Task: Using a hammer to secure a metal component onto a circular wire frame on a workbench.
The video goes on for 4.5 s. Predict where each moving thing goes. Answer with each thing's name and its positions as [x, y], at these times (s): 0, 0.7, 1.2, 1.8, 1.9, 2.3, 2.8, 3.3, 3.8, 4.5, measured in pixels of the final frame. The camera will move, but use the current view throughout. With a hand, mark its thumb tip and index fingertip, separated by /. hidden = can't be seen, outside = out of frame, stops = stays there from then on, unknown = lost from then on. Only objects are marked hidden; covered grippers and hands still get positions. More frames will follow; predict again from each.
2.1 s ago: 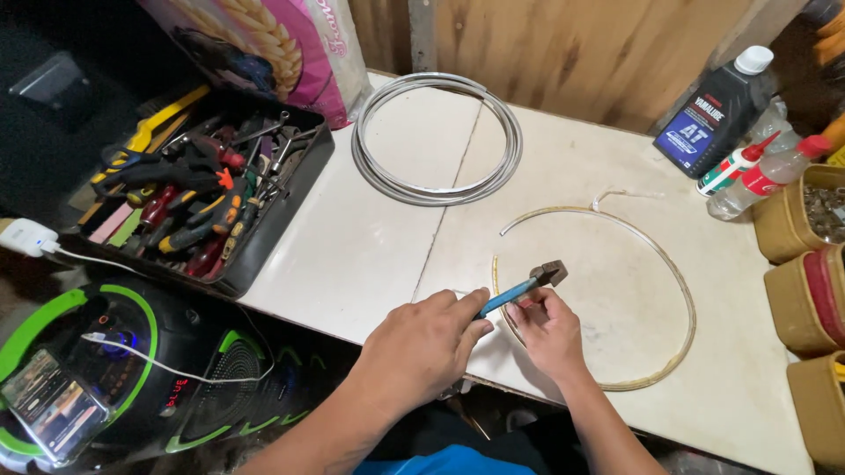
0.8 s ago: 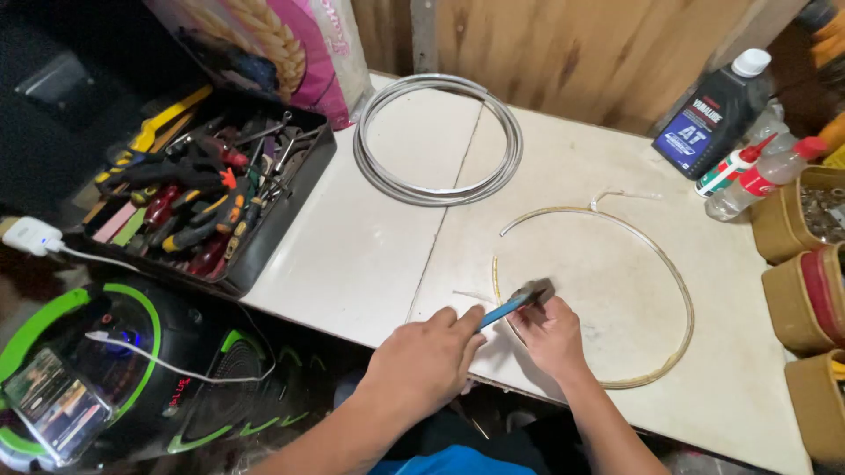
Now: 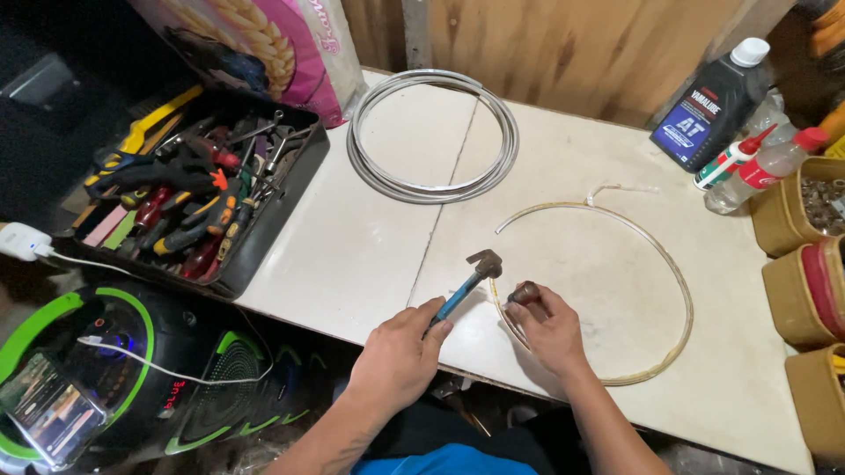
blue-handled claw hammer: [442, 311] [500, 305] [485, 319] [409, 289] stops
stubby red-handled punch tool: [523, 294] [524, 304] [521, 309] [521, 299] [521, 298] [528, 299] [519, 306] [539, 290] [533, 293] [533, 296]
left hand: [446, 325]/[443, 298] [488, 335]/[490, 296] [478, 338]/[477, 301] [417, 311]/[417, 284] [451, 309]/[453, 289] [488, 302]/[492, 301] [490, 303]/[495, 303] [488, 303]/[498, 299] [486, 301]/[499, 294] [486, 301]/[499, 291]
right hand: [510, 306]/[517, 307] [509, 309]/[515, 308] [506, 312]/[512, 314] [514, 302]/[514, 293] [516, 300]/[516, 294] [522, 303]/[526, 289] [510, 313]/[520, 285] [537, 302]/[552, 276] [533, 301]/[545, 275] [531, 302]/[543, 279]

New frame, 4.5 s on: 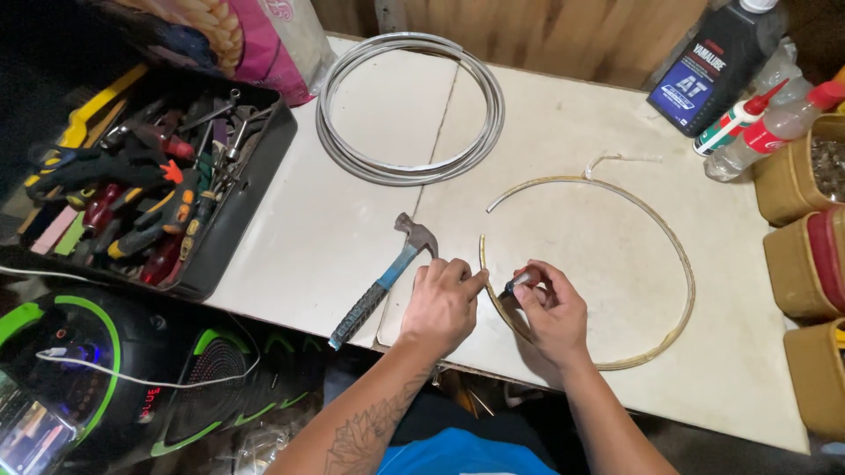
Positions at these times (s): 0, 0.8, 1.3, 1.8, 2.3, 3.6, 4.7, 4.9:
blue-handled claw hammer: [385, 280] [385, 280] [380, 281] [481, 318] [488, 304] [492, 311] [495, 309] [485, 311]
left hand: [472, 290]/[485, 279] [471, 291]/[484, 276] [387, 295]/[373, 283] [480, 336]/[477, 295] [486, 332]/[481, 283] [490, 338]/[483, 292] [491, 337]/[487, 288] [485, 334]/[480, 284]
right hand: [519, 288]/[532, 263] [504, 297]/[518, 273] [501, 299]/[515, 275] [502, 303]/[504, 293] [503, 303]/[507, 286] [509, 299]/[511, 297] [502, 304]/[505, 290] [514, 297]/[516, 276]

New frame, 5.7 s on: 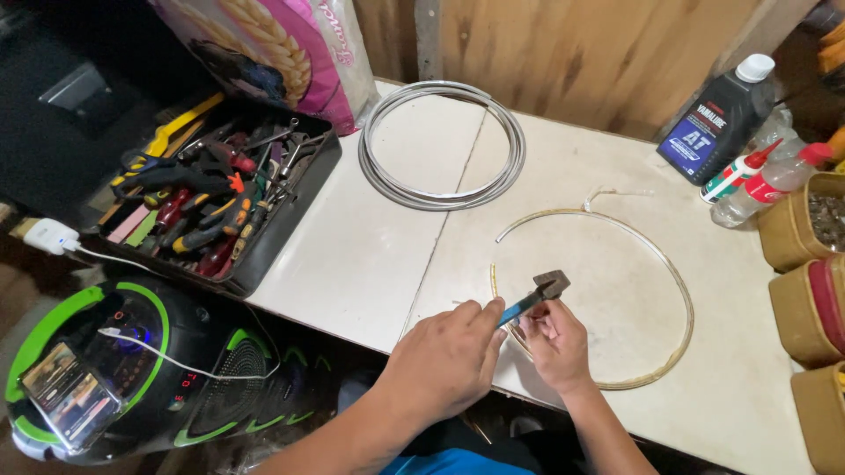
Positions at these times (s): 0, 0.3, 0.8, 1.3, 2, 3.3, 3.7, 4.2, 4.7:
blue-handled claw hammer: [507, 315] [507, 318] [501, 327] [494, 334] [486, 318] [412, 292] [425, 298] stops
stubby red-handled punch tool: [532, 311] [534, 313] [530, 318] [531, 318] [527, 309] [554, 289] [553, 282] [554, 292] [551, 294]
open brass-colored circular wire frame: [591, 298] [591, 298] [591, 298] [591, 298] [591, 298] [637, 328] [630, 323] stops
left hand: [504, 339]/[499, 301] [504, 342]/[500, 304] [497, 348]/[493, 316] [492, 355]/[491, 317] [486, 340]/[482, 301] [420, 307]/[419, 277] [553, 382]/[551, 342] [556, 375]/[553, 338] [556, 375]/[553, 337]
right hand: [522, 320]/[521, 314] [521, 321]/[522, 301] [518, 324]/[521, 302] [516, 326]/[516, 312] [521, 321]/[522, 303] [541, 292]/[551, 282] [542, 286]/[549, 278] [558, 296]/[561, 283] [554, 298]/[558, 284]

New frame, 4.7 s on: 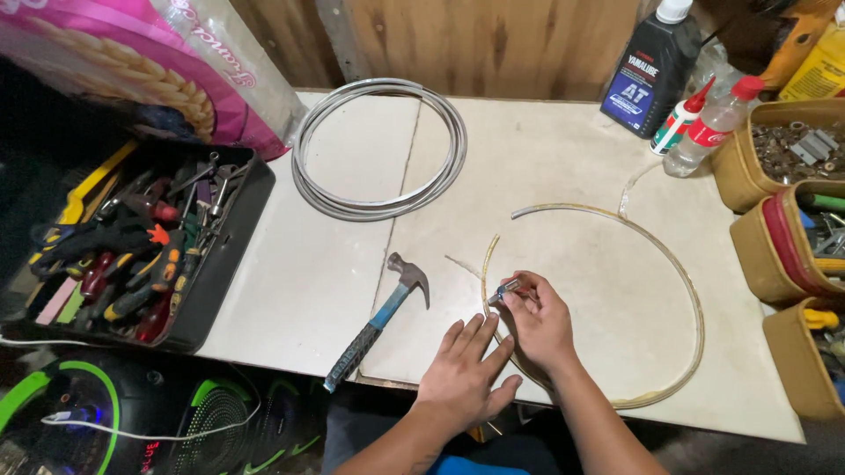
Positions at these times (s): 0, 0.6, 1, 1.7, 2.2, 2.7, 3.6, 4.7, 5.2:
blue-handled claw hammer: [379, 321] [379, 321] [379, 321] [379, 321] [379, 321] [379, 321] [376, 326] [390, 324] [418, 324]
stubby red-handled punch tool: [507, 290] [505, 290] [503, 291] [503, 291] [509, 288] [508, 289] [501, 288] [491, 293] [484, 296]
open brass-colored circular wire frame: [591, 305] [591, 305] [585, 296] [576, 287] [577, 284] [576, 282] stops
left hand: [519, 378]/[511, 339] [517, 379]/[510, 338] [517, 382]/[511, 338] [488, 357]/[490, 333] [472, 304]/[475, 307] [477, 308]/[476, 311] [376, 346]/[361, 323] [382, 346]/[381, 316] [404, 353]/[413, 314]
right hand: [509, 295]/[513, 279] [509, 295]/[512, 281] [503, 298]/[506, 281] [501, 299]/[512, 274] [509, 288]/[525, 270] [506, 291]/[520, 269] [500, 297]/[509, 272] [488, 308]/[493, 278] [484, 313]/[488, 280]

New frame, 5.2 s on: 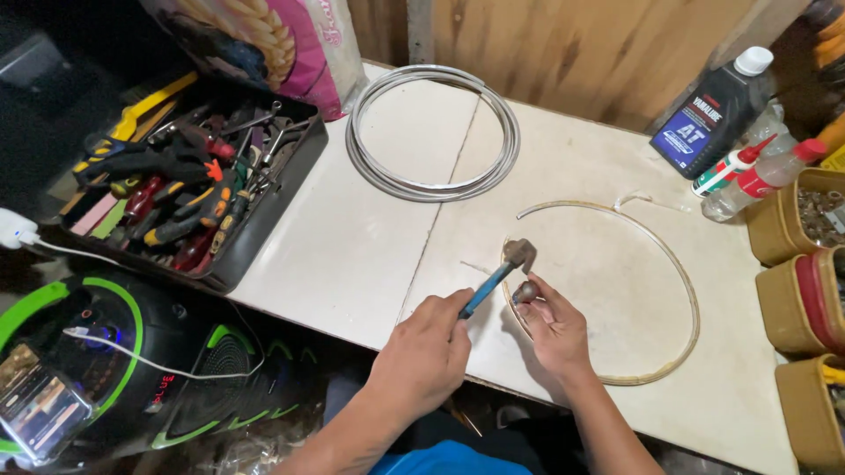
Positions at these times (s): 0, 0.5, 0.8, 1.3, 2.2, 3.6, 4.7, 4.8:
blue-handled claw hammer: [471, 305] [489, 317] [486, 322] [484, 319] [504, 323] [497, 319] [470, 311] [486, 313]
left hand: [461, 329]/[469, 294] [468, 352]/[484, 311] [462, 355]/[481, 314] [461, 355]/[478, 314] [476, 365]/[497, 323] [476, 359]/[493, 318] [457, 342]/[469, 305] [471, 347]/[485, 307]
right hand: [520, 309]/[531, 278] [518, 310]/[517, 304] [516, 310]/[512, 293] [516, 310]/[514, 293] [522, 306]/[521, 290] [522, 304]/[524, 278] [521, 301]/[522, 286] [522, 302]/[521, 288]

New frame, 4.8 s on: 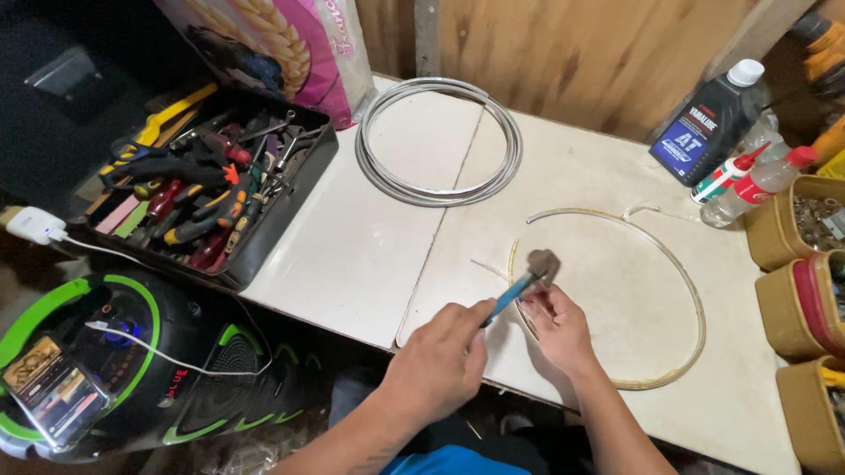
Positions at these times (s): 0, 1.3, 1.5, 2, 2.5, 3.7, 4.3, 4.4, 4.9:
blue-handled claw hammer: [492, 310] [493, 307] [503, 308] [511, 295] [427, 294] [413, 294] stops
stubby red-handled punch tool: [533, 293] [533, 291] [541, 293] [534, 291] [544, 285] [568, 280] [536, 242] [536, 244] [525, 258]
open brass-colored circular wire frame: [606, 297] [606, 297] [606, 297] [606, 297] [606, 297] [606, 297] [616, 298] [616, 301] [621, 319]
left hand: [477, 341]/[492, 303] [476, 340]/[491, 302] [486, 345]/[500, 305] [484, 334]/[503, 295] [419, 313]/[427, 292] [479, 291]/[478, 290] [512, 279]/[502, 282] [521, 282]/[509, 286] [523, 301]/[512, 310]
right hand: [527, 304]/[526, 290] [528, 303]/[527, 287] [527, 304]/[527, 287] [527, 303]/[528, 289] [537, 297]/[542, 285] [561, 265]/[563, 273] [518, 248]/[534, 262] [520, 251]/[534, 262] [520, 260]/[531, 271]

